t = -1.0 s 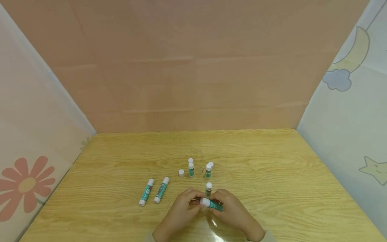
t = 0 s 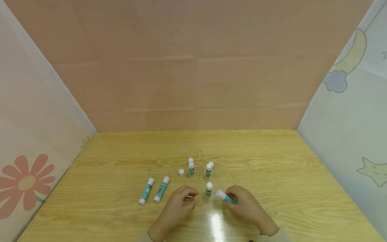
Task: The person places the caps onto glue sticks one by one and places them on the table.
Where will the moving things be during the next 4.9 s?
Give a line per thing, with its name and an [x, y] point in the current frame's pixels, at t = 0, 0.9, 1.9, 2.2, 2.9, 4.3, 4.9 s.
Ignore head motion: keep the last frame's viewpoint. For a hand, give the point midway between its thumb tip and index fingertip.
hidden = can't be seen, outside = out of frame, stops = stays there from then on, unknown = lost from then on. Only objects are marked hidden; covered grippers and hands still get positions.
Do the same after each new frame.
green and white glue stick: [228, 198] [235, 194] [236, 192] [236, 190] [236, 190] [241, 194] [241, 194]
left hand: [201, 202] [193, 195] [189, 184] [189, 181] [189, 180] stops
right hand: [229, 204] [237, 198] [237, 195] [237, 194] [235, 190] [212, 194] [210, 195]

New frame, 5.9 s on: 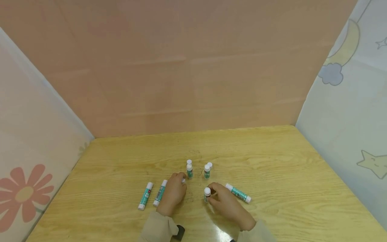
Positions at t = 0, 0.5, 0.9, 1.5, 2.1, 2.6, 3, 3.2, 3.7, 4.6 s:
white glue stick cap: [184, 180] [183, 182] [182, 183] [182, 183] [187, 184] [191, 184] [192, 185] [193, 185] [195, 186] [199, 188]
left hand: [188, 184] [187, 184] [186, 185] [186, 185] [190, 186] [193, 185] [195, 186] [195, 187] [198, 188] [201, 190]

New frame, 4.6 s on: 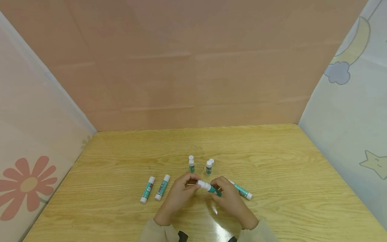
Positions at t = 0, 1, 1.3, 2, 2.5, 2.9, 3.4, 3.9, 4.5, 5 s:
green and white glue stick: [214, 191] [213, 192] [213, 192] [213, 195] [213, 196] [216, 197] [220, 196] [223, 196] stops
white glue stick cap: [201, 184] [202, 186] [203, 186] [204, 189] [204, 191] [207, 192] [211, 192] [215, 192] stops
left hand: [203, 185] [206, 188] [206, 189] [208, 191] [209, 193] [209, 194] [208, 193] [204, 190] [196, 181] [196, 181]
right hand: [213, 194] [213, 195] [213, 196] [212, 199] [211, 201] [215, 202] [220, 201] [223, 202] stops

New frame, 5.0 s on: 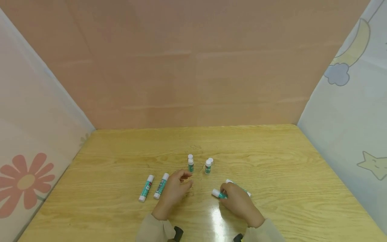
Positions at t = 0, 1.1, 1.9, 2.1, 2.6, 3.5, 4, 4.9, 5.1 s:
left hand: [195, 180] [193, 180] [190, 172] [189, 171] [190, 169] [192, 168] stops
right hand: [223, 200] [224, 195] [226, 177] [225, 174] [224, 169] [220, 165] [217, 164] [212, 165] [212, 166]

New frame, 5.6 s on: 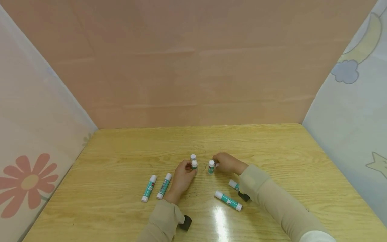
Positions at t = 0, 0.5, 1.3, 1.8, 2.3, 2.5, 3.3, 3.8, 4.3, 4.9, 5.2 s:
green and white glue stick: [194, 167] [195, 168] [194, 169] [194, 170] [194, 171] [194, 171] [196, 174] stops
white glue stick cap: [217, 165] [219, 167] [224, 162] [223, 158] [221, 156] [219, 155] [212, 162] [210, 166] [209, 167] [208, 169] [208, 171]
left hand: [198, 168] [199, 169] [198, 170] [198, 172] [199, 172] [199, 172] [203, 174] [205, 176] stops
right hand: [217, 169] [221, 170] [226, 164] [225, 161] [222, 157] [221, 157] [215, 164] [212, 167] [211, 169] [210, 171] [210, 172]

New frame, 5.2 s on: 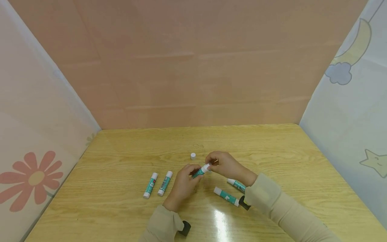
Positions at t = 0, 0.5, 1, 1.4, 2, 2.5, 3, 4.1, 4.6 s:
green and white glue stick: [198, 173] [198, 174] [197, 174] [196, 175] [195, 177] [194, 180] stops
white glue stick cap: [207, 167] [206, 168] [204, 169] [204, 170] [203, 171] [202, 175] [202, 176] stops
left hand: [205, 175] [206, 175] [204, 175] [203, 177] [200, 180] [200, 184] [199, 186] stops
right hand: [209, 169] [208, 171] [207, 171] [207, 172] [211, 171] [215, 170] [216, 169] [218, 168] [215, 166]

